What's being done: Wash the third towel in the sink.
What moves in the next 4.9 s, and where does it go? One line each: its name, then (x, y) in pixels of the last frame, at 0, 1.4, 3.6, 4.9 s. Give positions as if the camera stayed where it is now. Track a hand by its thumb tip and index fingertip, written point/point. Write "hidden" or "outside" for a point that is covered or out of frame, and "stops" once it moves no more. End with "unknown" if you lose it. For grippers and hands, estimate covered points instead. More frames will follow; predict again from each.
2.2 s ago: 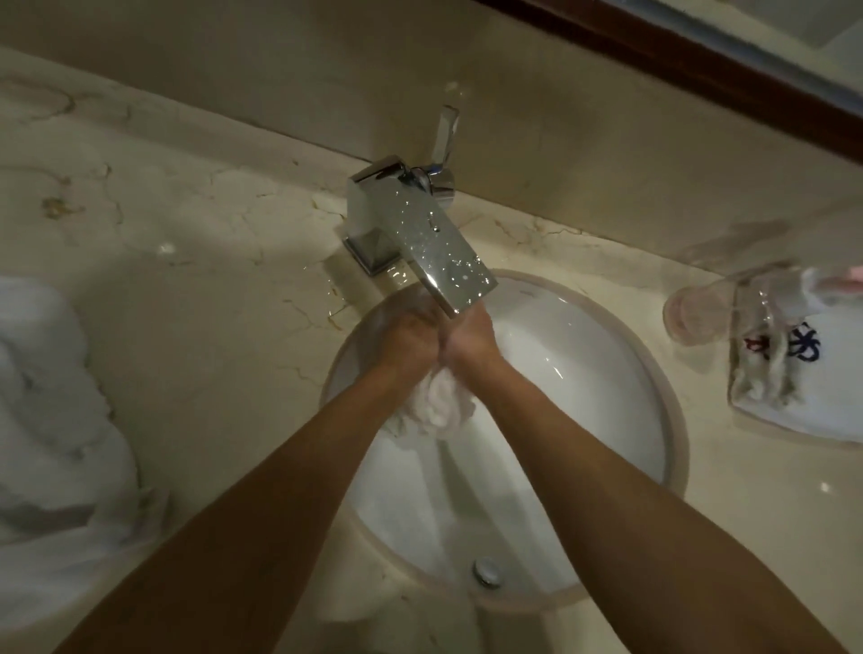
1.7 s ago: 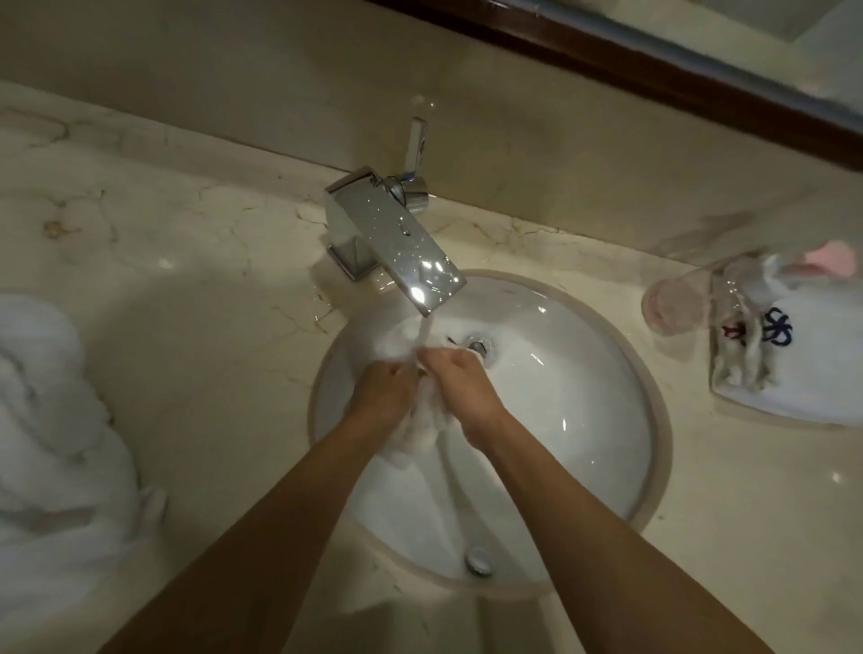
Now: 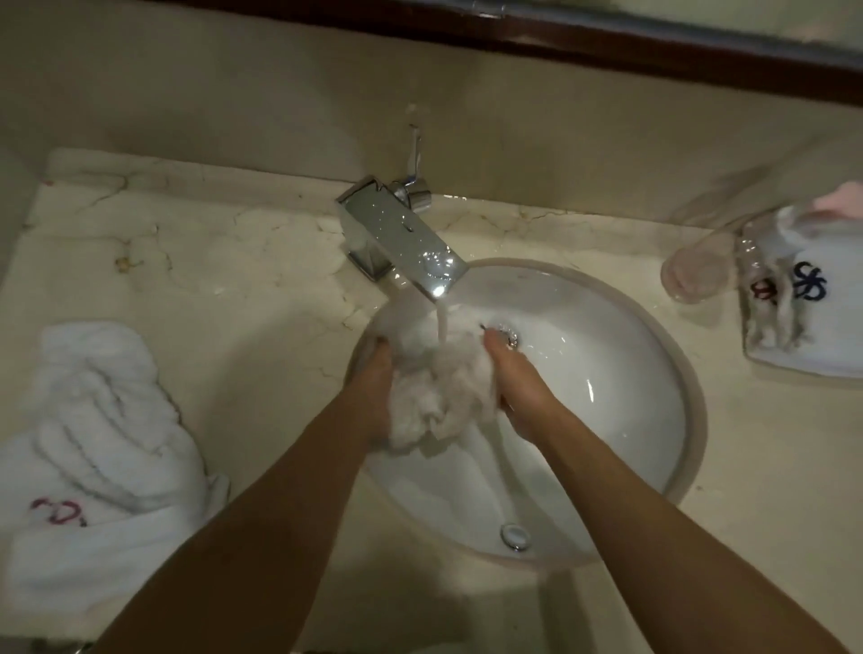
wet white towel with flower logo: (438, 384) (462, 377) (455, 385) (452, 400)
left hand: (397, 329)/(424, 352) (435, 315)/(466, 320) (429, 328)/(447, 354) unknown
right hand: (482, 331)/(460, 373) (464, 275)/(452, 297) (457, 281)/(450, 306) (451, 270)/(443, 300)

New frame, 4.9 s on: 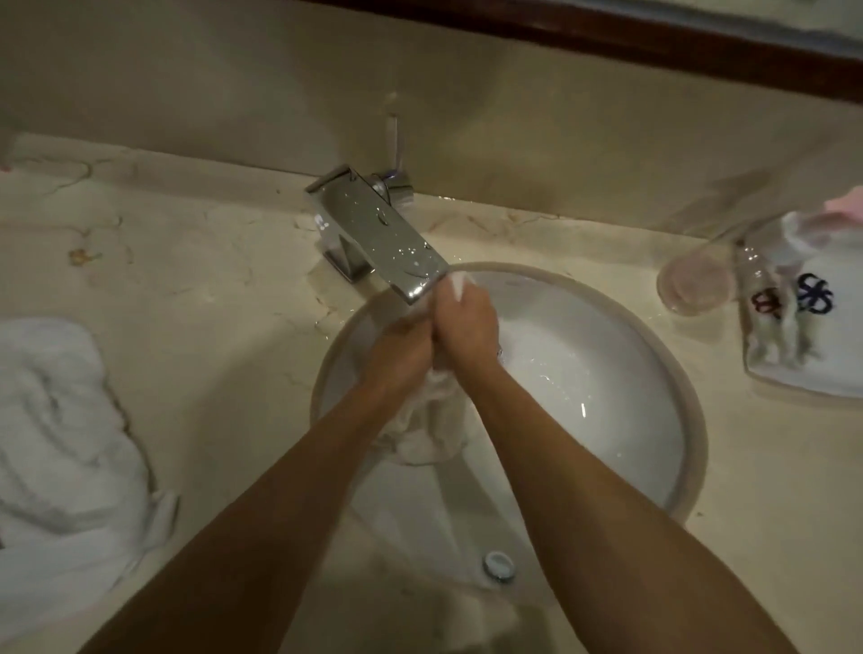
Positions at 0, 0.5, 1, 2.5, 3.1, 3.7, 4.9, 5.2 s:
wet white towel with flower logo: (431, 411) (433, 416) (431, 438) (425, 375) (435, 375) (428, 345) (426, 428) (448, 410)
right hand: (434, 269)/(425, 301) (442, 287)/(431, 322) (491, 415)/(452, 407) (428, 391)/(434, 382) (456, 331)/(450, 348) (436, 328)/(440, 342) (440, 380)/(461, 388) (464, 402)/(479, 397)

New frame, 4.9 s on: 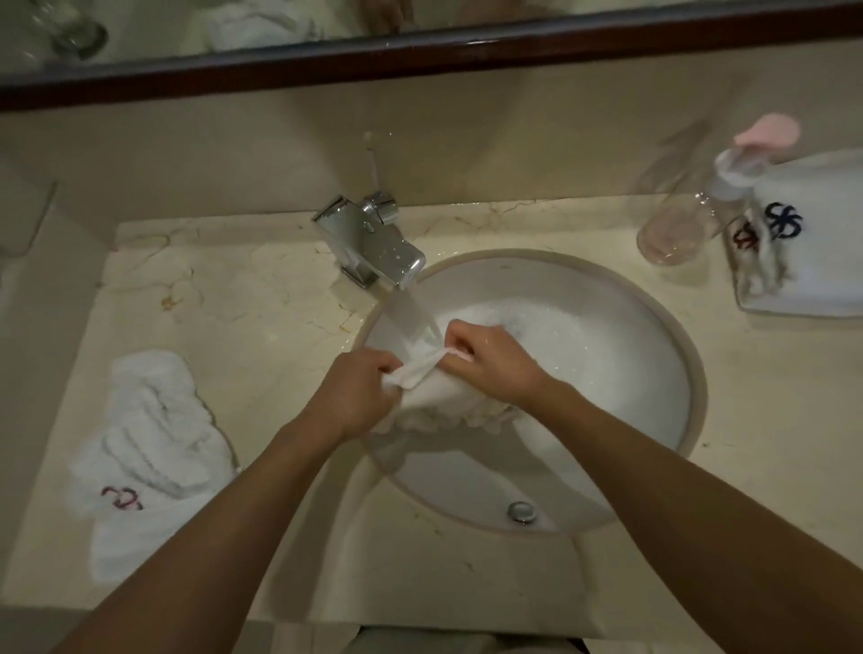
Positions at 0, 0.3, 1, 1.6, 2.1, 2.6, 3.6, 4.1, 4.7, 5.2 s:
wet white towel with flower logo: (434, 394) (451, 378) (464, 359) (445, 352) (436, 362) (443, 368) (448, 383) (451, 360) (453, 369) (456, 401)
left hand: (396, 383)/(405, 373) (432, 333)/(432, 329) (424, 300)/(431, 290) (392, 343)/(402, 324) (425, 322)/(433, 329) (421, 310)/(437, 332) (427, 380)/(445, 397) (423, 291)/(434, 298) (428, 313)/(445, 337) (437, 357)/(458, 374)
right hand: (439, 353)/(456, 356) (470, 373)/(482, 368) (491, 372)/(510, 372) (513, 298)/(502, 287) (429, 306)/(422, 324) (438, 303)/(435, 323) (468, 323)/(446, 344) (442, 279)/(434, 296) (444, 270)/(438, 296) (484, 359)/(453, 377)

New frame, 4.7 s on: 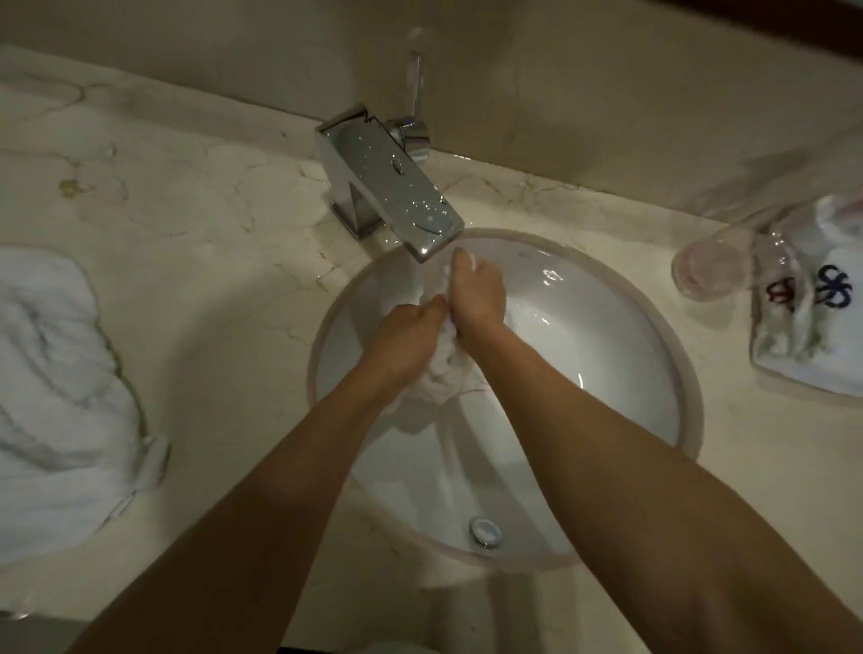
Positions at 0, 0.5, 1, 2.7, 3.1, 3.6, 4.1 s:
wet white towel with flower logo: (444, 361) (439, 399) (416, 377) (415, 383) (444, 375) (433, 377) (416, 368)
left hand: (432, 290)/(443, 322) (433, 346)/(444, 365) (389, 322)/(411, 315) (419, 284)/(443, 299) (407, 374)/(428, 361) (450, 275)/(453, 306) (404, 280)/(430, 302)
right hand: (461, 241)/(443, 270) (484, 359)/(441, 369) (391, 286)/(385, 311) (421, 283)/(412, 300) (488, 405)/(459, 378) (462, 263)/(451, 307) (434, 263)/(420, 296)

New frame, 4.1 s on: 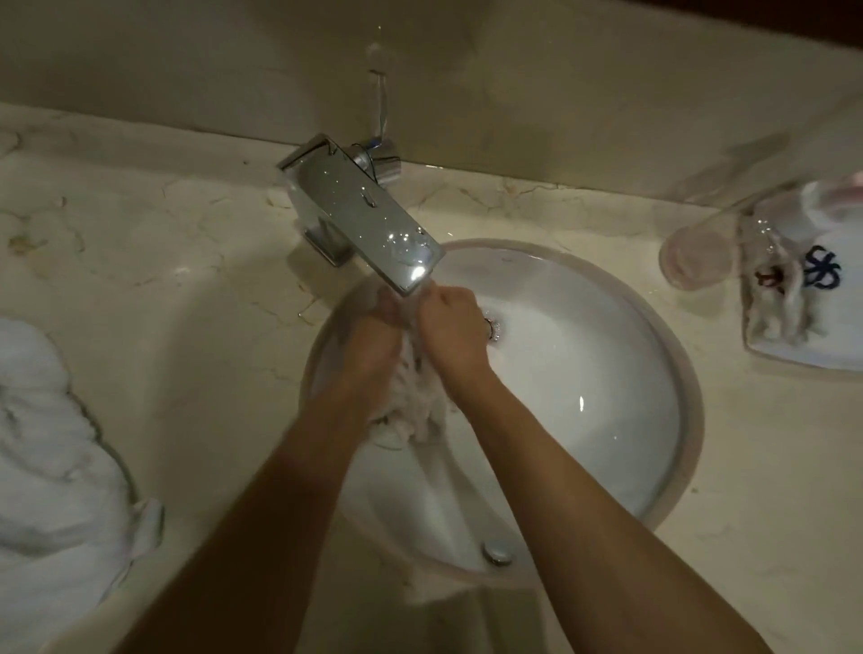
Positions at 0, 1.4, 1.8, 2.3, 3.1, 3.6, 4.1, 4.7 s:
wet white towel with flower logo: (411, 394) (432, 414) (444, 406) (432, 342) (432, 327) (438, 350) (495, 417) (536, 509)
left hand: (389, 302)/(418, 322) (429, 375)/(436, 374) (408, 351)/(409, 383) (423, 359)/(409, 357) (407, 360)/(404, 351) (403, 319)/(391, 316) (482, 369)/(490, 381) (600, 488)/(573, 438)
right hand: (418, 286)/(407, 321) (438, 338)/(406, 358) (497, 366)/(462, 373) (433, 348)/(446, 342) (429, 345)/(435, 341) (465, 298)/(455, 315) (541, 346)/(485, 372) (625, 431)/(654, 433)

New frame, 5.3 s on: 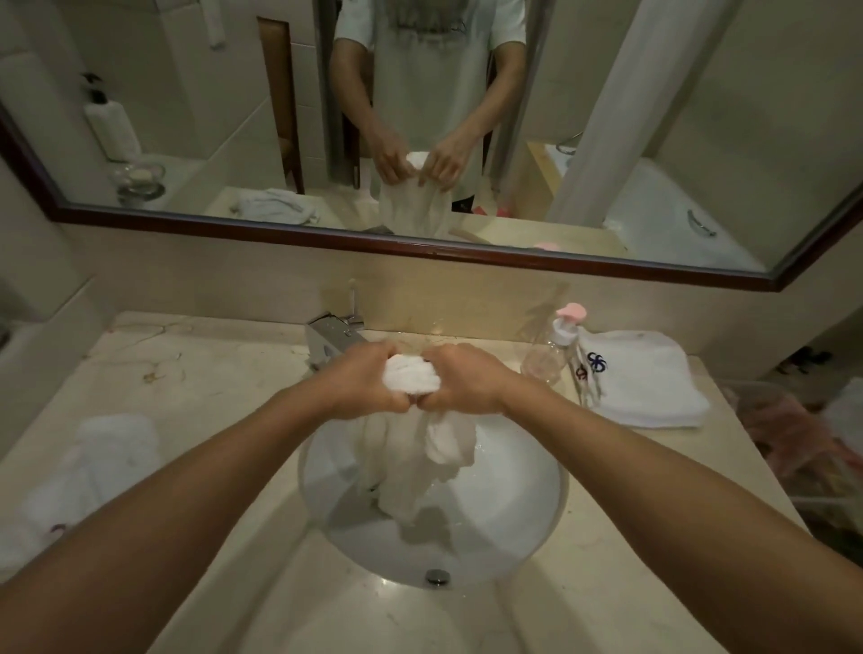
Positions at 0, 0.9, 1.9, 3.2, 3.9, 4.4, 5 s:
wet white towel with flower logo: (411, 425) (428, 417) (394, 405) (394, 413) (417, 352) (416, 361) (393, 415)
left hand: (410, 406)/(408, 374) (402, 402)/(417, 398) (396, 416)/(404, 402) (406, 441)/(398, 430) (421, 356)/(425, 335) (413, 328)/(430, 323) (361, 420)/(339, 419)
right hand: (420, 406)/(418, 379) (447, 457)/(446, 382) (413, 419)/(418, 421) (384, 414)/(391, 402) (414, 361)/(423, 348) (367, 419)/(434, 377) (392, 417)/(395, 406)

